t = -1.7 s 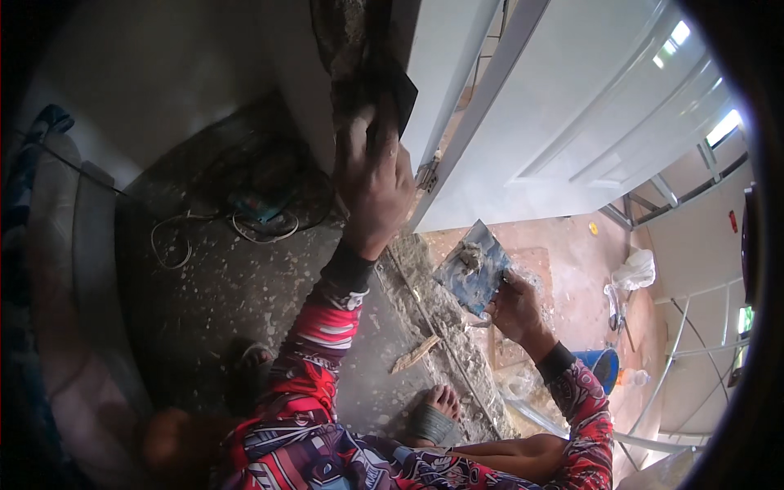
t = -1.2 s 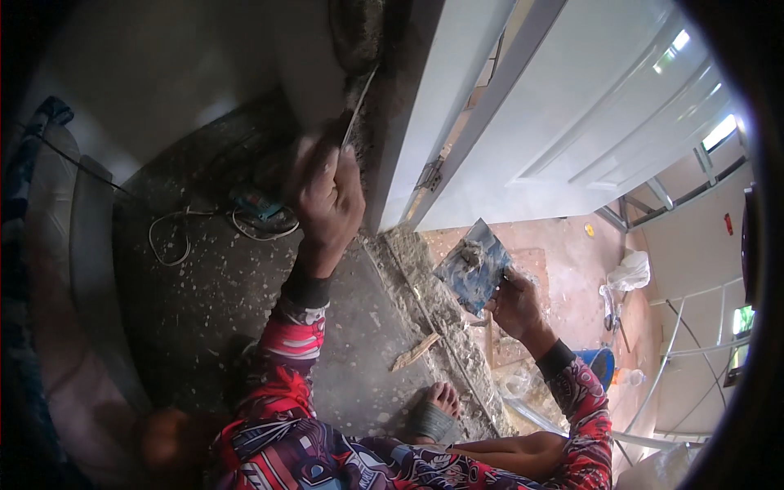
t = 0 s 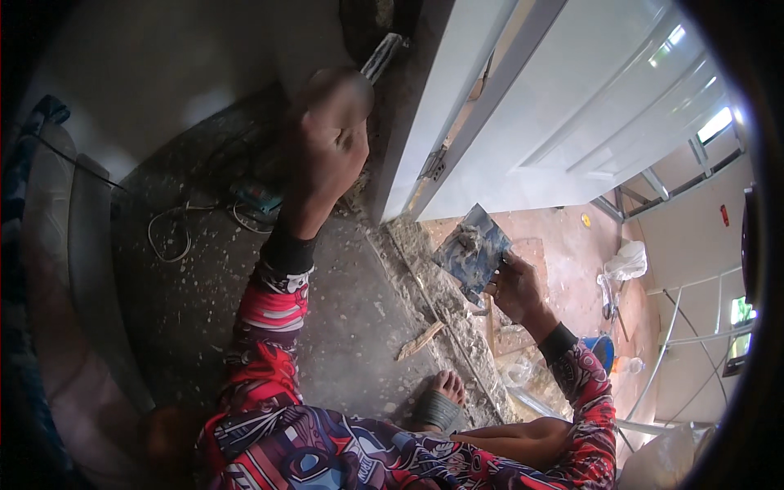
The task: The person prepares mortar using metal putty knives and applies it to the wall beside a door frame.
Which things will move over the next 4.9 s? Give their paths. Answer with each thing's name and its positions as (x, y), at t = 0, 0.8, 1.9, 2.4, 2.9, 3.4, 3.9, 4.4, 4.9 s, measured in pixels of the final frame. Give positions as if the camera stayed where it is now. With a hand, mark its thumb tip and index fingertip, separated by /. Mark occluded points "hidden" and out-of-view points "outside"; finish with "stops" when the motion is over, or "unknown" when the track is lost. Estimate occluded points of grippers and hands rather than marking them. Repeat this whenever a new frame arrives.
blue steel putty knife: (380, 61) (365, 190) (443, 257) (365, 152) (424, 61) (398, 80) (359, 113) (390, 135) (416, 61)
dark steel putty knife: (473, 252) (468, 235) (453, 269) (462, 270) (462, 272) (462, 272) (462, 272) (465, 271) (468, 264)
left hand: (362, 93)/(358, 80) (354, 219)/(353, 205) (430, 271)/(436, 267) (360, 187)/(361, 192) (411, 103)/(416, 70) (405, 123)/(404, 80) (367, 151)/(365, 141) (392, 143)/(388, 154) (407, 49)/(402, 72)
right hand: (505, 253)/(488, 249) (504, 244)/(493, 238) (478, 275)/(477, 272) (493, 269)/(482, 270) (493, 269)/(490, 273) (496, 270)/(485, 271) (494, 273)/(484, 270) (498, 270)/(489, 273) (500, 263)/(491, 265)

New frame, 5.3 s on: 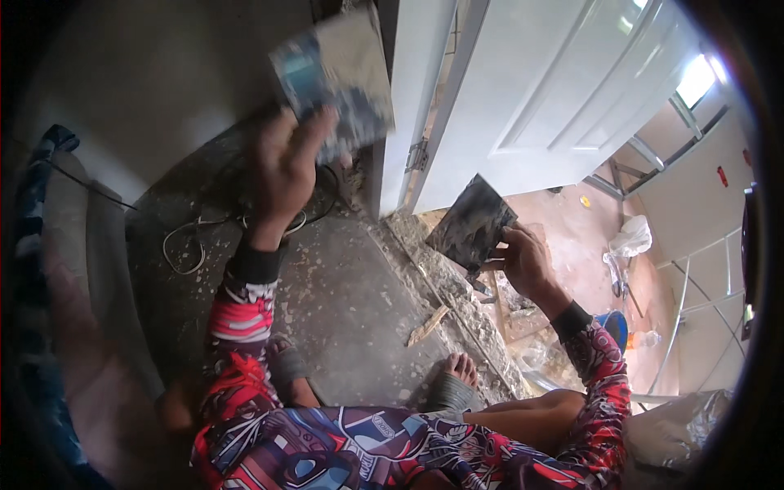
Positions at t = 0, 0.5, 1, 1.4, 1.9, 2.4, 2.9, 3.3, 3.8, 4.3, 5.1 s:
blue steel putty knife: (333, 86) (386, 166) (399, 189) (409, 238) (410, 263) (391, 220) (416, 236) (408, 238) (414, 255) (435, 244) (401, 116)
dark steel putty knife: (472, 224) (442, 190) (470, 219) (463, 211) (466, 227) (469, 246) (439, 245) (464, 256) (469, 254) (471, 250) (565, 250)
left hand: (314, 106)/(325, 114) (378, 189)/(375, 190) (391, 209)/(377, 226) (404, 253)/(401, 247) (402, 263)/(392, 268) (374, 220)/(385, 218) (412, 224)/(425, 232) (397, 223)/(406, 233) (405, 240)/(410, 251) (426, 262)/(428, 259) (361, 119)/(366, 93)
right hand: (504, 229)/(492, 226) (479, 199)/(470, 197) (502, 230)/(495, 222) (495, 214)/(485, 205) (494, 232)/(488, 222) (496, 248)/(491, 240) (468, 251)/(458, 243) (491, 262)/(485, 252) (496, 257)/(491, 250) (495, 249)/(490, 243) (592, 247)/(583, 233)

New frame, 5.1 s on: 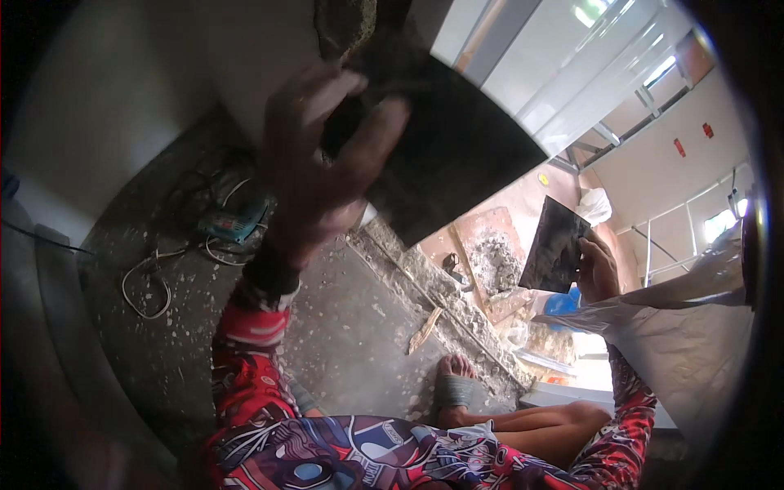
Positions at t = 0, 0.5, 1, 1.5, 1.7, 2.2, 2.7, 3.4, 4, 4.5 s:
blue steel putty knife: (435, 137) (446, 81) (428, 121) (403, 161) (397, 180) (378, 212) (363, 239) (402, 238) (488, 262) (451, 242)
dark steel putty knife: (555, 245) (547, 239) (549, 240) (547, 241) (546, 240) (542, 240) (538, 238) (481, 278) (488, 272) (518, 251)
left hand: (371, 136)/(394, 105) (391, 76)/(410, 53) (375, 117)/(397, 95) (363, 161)/(381, 140) (366, 179)/(375, 163) (346, 215)/(362, 194) (343, 243)/(351, 227) (405, 263)/(402, 267) (475, 253)/(492, 242) (451, 260)/(458, 249)
right hand: (582, 241)/(571, 227) (575, 237)/(566, 226) (576, 237)/(566, 225) (574, 238)/(564, 224) (573, 238)/(563, 225) (567, 237)/(558, 227) (561, 232)/(552, 222) (504, 278)/(501, 273) (498, 266)/(489, 260) (532, 257)/(528, 247)

